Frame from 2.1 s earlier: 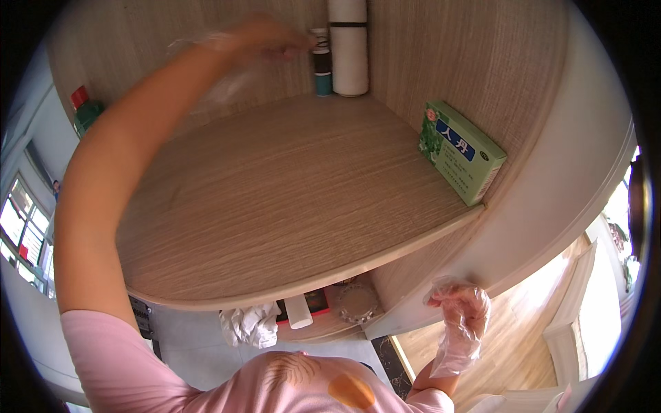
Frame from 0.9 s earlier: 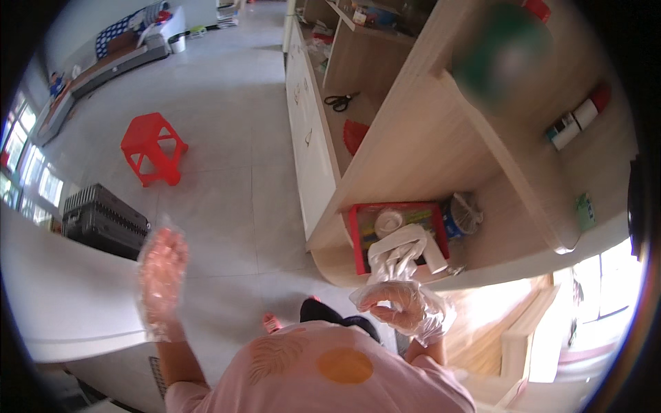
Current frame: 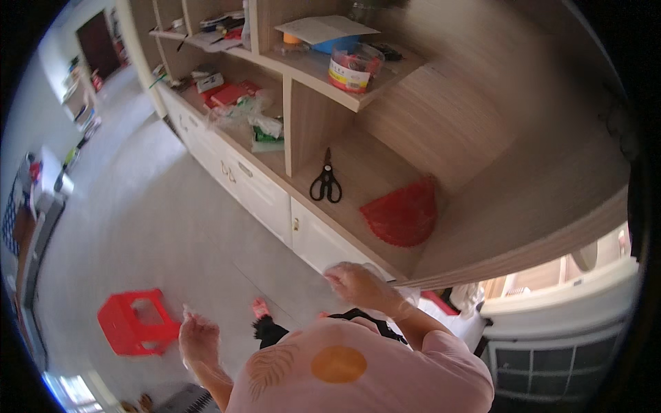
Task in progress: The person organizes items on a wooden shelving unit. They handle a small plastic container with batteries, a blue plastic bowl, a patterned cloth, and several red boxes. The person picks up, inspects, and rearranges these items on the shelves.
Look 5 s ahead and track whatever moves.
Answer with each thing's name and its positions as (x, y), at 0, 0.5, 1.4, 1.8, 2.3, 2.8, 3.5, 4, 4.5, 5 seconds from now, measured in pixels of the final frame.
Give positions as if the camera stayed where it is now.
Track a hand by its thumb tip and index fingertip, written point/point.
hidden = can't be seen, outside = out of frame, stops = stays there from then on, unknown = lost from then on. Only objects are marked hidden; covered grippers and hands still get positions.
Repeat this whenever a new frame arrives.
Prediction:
clear plastic tub of batteries: (354, 68) (354, 68) (357, 85) (354, 185) (413, 290) (484, 342) (459, 353) (467, 362) (481, 360) (498, 353)
red AA battery: hidden hidden hidden hidden hidden hidden hidden (513, 390) (500, 378) (514, 364)
left hand: (188, 317)/(186, 311) (162, 223)/(163, 220) (195, 187)/(197, 186) (221, 123)/(221, 115) (376, 295)/(409, 259) (476, 373)/(493, 322) (448, 376)/(460, 339) (468, 381)/(469, 348) (481, 378)/(492, 322) (498, 371)/(505, 313)
right hand: (330, 283)/(329, 279) (358, 103)/(364, 91) (333, 105)/(402, 46) (323, 202)/(414, 146) (376, 301)/(466, 258) (465, 370)/(530, 332) (480, 375)/(486, 363) (506, 395)/(525, 390) (498, 386)/(513, 378) (512, 370)/(524, 363)

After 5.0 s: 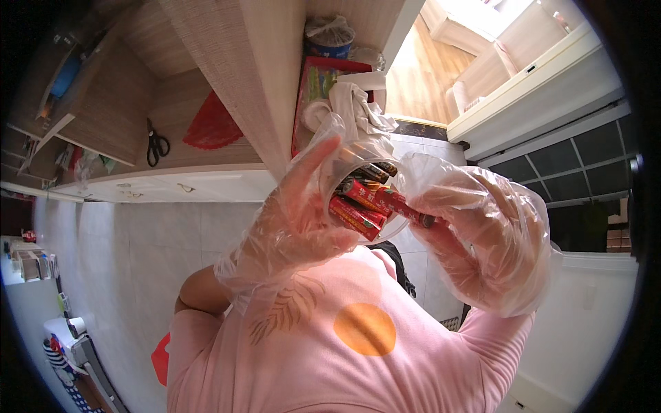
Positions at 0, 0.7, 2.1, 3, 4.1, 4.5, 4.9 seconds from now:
clear plastic tub of batteries: (364, 198) (373, 179) (378, 195) (368, 191) (361, 182) (385, 160) (524, 117)
red AA battery: (405, 209) (412, 182) (396, 206) (392, 199) (369, 167) hidden hidden
left hand: (358, 238)/(335, 131) (382, 235)/(343, 121) (391, 245)/(364, 140) (386, 229)/(353, 139) (349, 178)/(366, 156) (381, 196)/(365, 122) (375, 224)/(361, 132)
right hand: (416, 219)/(422, 200) (429, 202)/(435, 182) (407, 212)/(417, 197) (414, 201)/(408, 187) (410, 168)/(398, 138) (390, 217)/(393, 120) (505, 168)/(509, 44)

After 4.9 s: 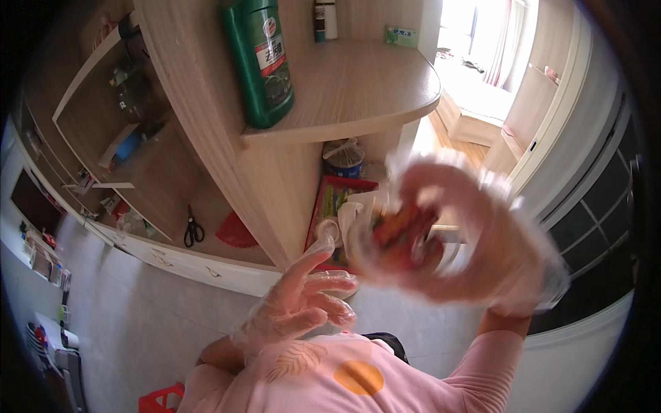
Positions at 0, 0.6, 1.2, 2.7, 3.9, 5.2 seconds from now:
clear plastic tub of batteries: (398, 237) (313, 66) (312, 65) hidden hidden hidden
white folded paper: (117, 146) (117, 146) (117, 146) (104, 103) (241, 209) (245, 211)
left hand: (320, 311)/(328, 251) (282, 305)/(284, 280) (277, 300)/(277, 288) (121, 333)/(122, 334) (142, 305)/(144, 305) (136, 277)/(138, 278)
right hand: (396, 274)/(395, 182) (309, 70)/(312, 38) (352, 43)/(350, 16) (127, 105)/(133, 99) (259, 213)/(255, 206) (147, 130)/(161, 113)

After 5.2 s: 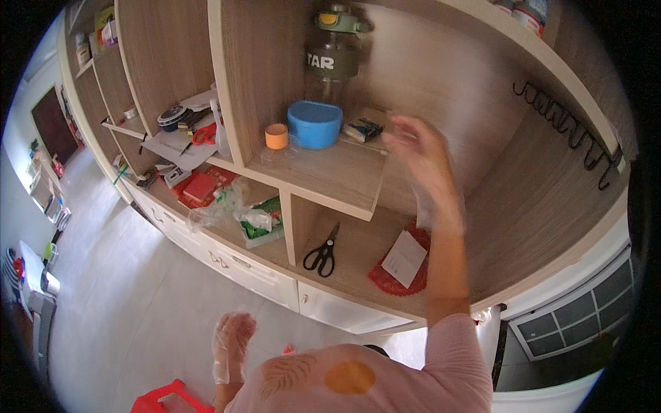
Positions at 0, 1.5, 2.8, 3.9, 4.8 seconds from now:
blue plastic bowl: (314, 124) (432, 147) (311, 116) (359, 100) (371, 154)
left hand: (239, 314)/(242, 316) (246, 311)/(249, 313) (231, 327)/(237, 328) (212, 300)/(215, 306) (212, 397)/(216, 394)
right hand: (391, 140)/(402, 124) (475, 151)/(441, 122) (316, 129)/(322, 99) (342, 125)/(369, 82) (364, 163)/(385, 132)

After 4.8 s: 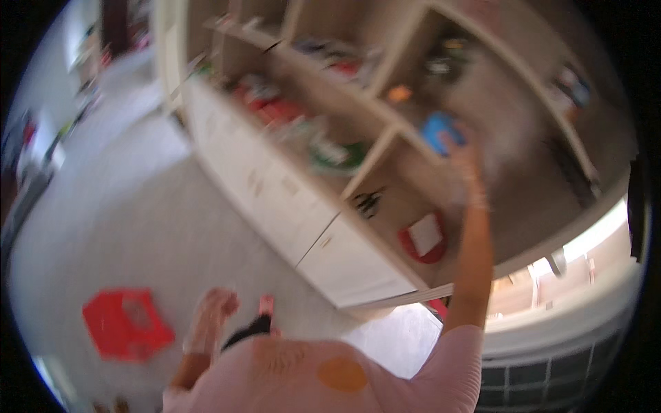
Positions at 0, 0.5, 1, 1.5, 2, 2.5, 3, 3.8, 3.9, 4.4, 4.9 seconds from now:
blue plastic bowl: (442, 133) (433, 124) (433, 124) (433, 124) (427, 114) (374, 115) (293, 143) (160, 57) (158, 52) (168, 16) outside
left hand: (222, 295)/(225, 294) (165, 349)/(167, 350) (132, 324)/(132, 329) (177, 295)/(177, 300) (193, 283)/(192, 290) (246, 186)/(263, 181) (264, 147)/(319, 146) (173, 86)/(159, 47) (168, 79)/(155, 45) (156, 21)/(188, 20) outside
right hand: (441, 133)/(456, 123) (393, 181)/(391, 163) (278, 270)/(282, 263) (440, 167)/(460, 156) (411, 118)/(436, 108) (362, 140)/(388, 99) (298, 188)/(313, 120) (153, 79)/(179, 38) (151, 73)/(176, 36) (163, 31)/(179, 3) (178, 6)/outside

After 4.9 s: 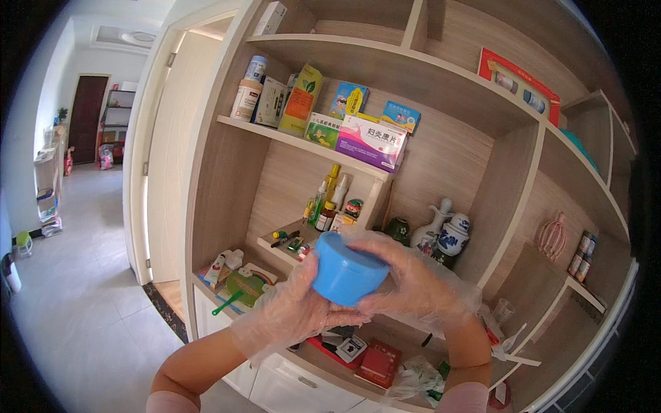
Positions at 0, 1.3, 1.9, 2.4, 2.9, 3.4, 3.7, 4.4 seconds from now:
blue plastic bowl: (348, 269) (372, 15) (385, 34) (390, 37) hidden hidden hidden hidden
left hand: (310, 252)/(354, 256) (311, 150)/(306, 141) (314, 156)/(310, 141) (314, 157)/(308, 141) (310, 150)/(304, 138) (235, 200)/(249, 191) (259, 321)/(262, 318) (270, 386)/(277, 383)
right hand: (358, 307)/(351, 245) (369, 14)/(389, 17) (383, 32)/(396, 24) (397, 36)/(400, 28) unknown

